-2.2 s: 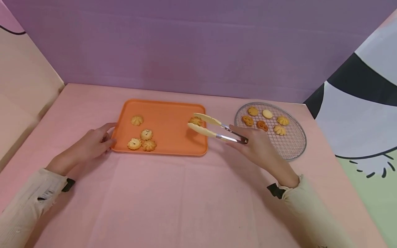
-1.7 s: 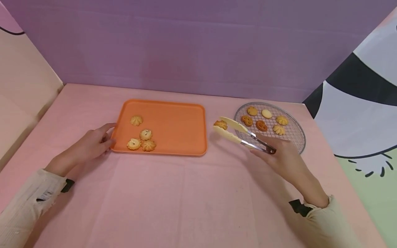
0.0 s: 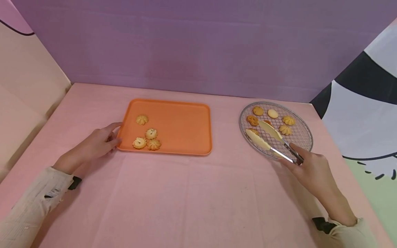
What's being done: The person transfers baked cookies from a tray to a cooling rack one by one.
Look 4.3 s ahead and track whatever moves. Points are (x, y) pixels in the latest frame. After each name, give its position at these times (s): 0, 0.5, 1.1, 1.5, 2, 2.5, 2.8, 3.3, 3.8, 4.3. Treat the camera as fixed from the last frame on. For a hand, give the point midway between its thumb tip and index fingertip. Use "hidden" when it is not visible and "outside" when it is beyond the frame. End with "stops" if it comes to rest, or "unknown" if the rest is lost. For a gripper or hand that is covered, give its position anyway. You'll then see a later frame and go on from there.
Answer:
metal tongs with cream tips: (275, 144) (272, 143) (253, 143) (238, 140) (212, 138) (188, 137) (182, 137) (182, 135) (194, 129) (190, 136)
golden swirl cookie: (154, 144) (154, 144) (154, 144) (154, 144) (154, 144) (154, 144) (154, 144) (155, 140) (166, 129) (167, 129)
right hand: (289, 152) (284, 150) (266, 149) (252, 146) (227, 142) (205, 140) (199, 141) (199, 139) (210, 133) (204, 137)

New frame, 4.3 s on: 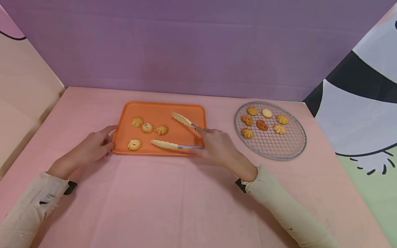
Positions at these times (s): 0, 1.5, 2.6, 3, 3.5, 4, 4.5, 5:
metal tongs with cream tips: (185, 136) (185, 133) (205, 127) (214, 128) (237, 132) (262, 138) (279, 145) (288, 153)
golden swirl cookie: (162, 130) (165, 127) (183, 118) (190, 117) (214, 120) (239, 123) (256, 128) (266, 136)
right hand: (199, 138) (201, 136) (221, 133) (229, 134) (250, 139) (274, 147) (290, 153) (298, 159)

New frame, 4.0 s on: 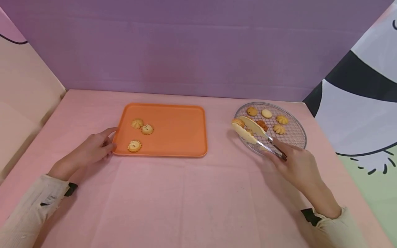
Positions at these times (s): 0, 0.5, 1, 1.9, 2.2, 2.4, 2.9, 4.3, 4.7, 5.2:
metal tongs with cream tips: (261, 138) (278, 145) (288, 153) (287, 152) (286, 151) (283, 149) (254, 148) (175, 145) (162, 140) (164, 136)
golden swirl cookie: (238, 124) (255, 129) (265, 137) stops
right hand: (273, 147) (290, 154) (298, 160) (298, 161) (298, 158) (293, 157) (267, 154) (192, 149) (180, 143) (180, 139)

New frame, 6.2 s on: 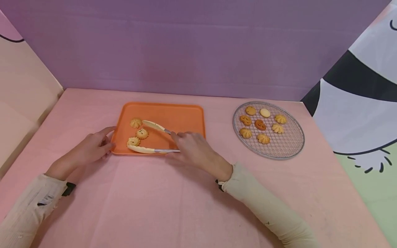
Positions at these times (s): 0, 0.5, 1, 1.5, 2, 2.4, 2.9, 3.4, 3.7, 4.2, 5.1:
metal tongs with cream tips: (160, 141) (165, 138) (169, 133) (165, 128) (168, 128) (179, 128) (195, 133) (214, 134) (227, 135) (246, 136) (281, 144)
pale cookie with dark specks: (142, 134) (143, 131) (144, 126) (146, 123) (147, 122) (156, 121) (172, 126) (190, 124) (204, 124) (221, 122) (257, 126)
pale flower cookie with dark centre: (133, 143) (135, 139) (136, 134) (134, 130) stops
right hand: (177, 144) (180, 141) (184, 137) (181, 132) (185, 131) (195, 132) (210, 138) (228, 139) (242, 142) (259, 144) (291, 152)

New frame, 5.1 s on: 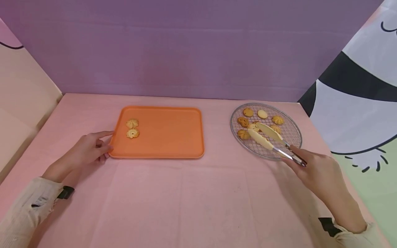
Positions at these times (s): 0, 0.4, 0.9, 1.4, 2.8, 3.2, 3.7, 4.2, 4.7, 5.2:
metal tongs with cream tips: (278, 145) (294, 152) (300, 154) (299, 156) (280, 147) (258, 145) (222, 143) (197, 142) (182, 141) (168, 141)
pale cookie with dark specks: (254, 127) (269, 134) (276, 138) stops
right hand: (288, 153) (305, 160) (310, 163) (310, 165) (291, 157) (272, 153) (236, 148) (212, 146) (198, 145) (185, 145)

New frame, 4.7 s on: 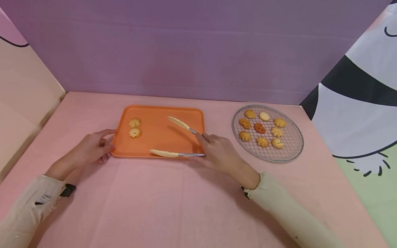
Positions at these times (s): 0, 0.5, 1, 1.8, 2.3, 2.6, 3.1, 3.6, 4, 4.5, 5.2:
metal tongs with cream tips: (184, 142) (170, 142) (163, 143) (151, 138) (152, 136) (153, 136) (156, 136) (167, 137) (184, 138) (202, 140) (229, 140)
pale flower cookie with dark centre: (135, 132) (135, 132) (135, 132) (135, 132) (135, 131) (136, 131) (139, 131) (148, 131) (165, 132) (182, 130) (209, 128)
right hand: (200, 145) (187, 146) (178, 146) (169, 145) (170, 143) (171, 144) (172, 141) (183, 142) (199, 143) (218, 147) (240, 147)

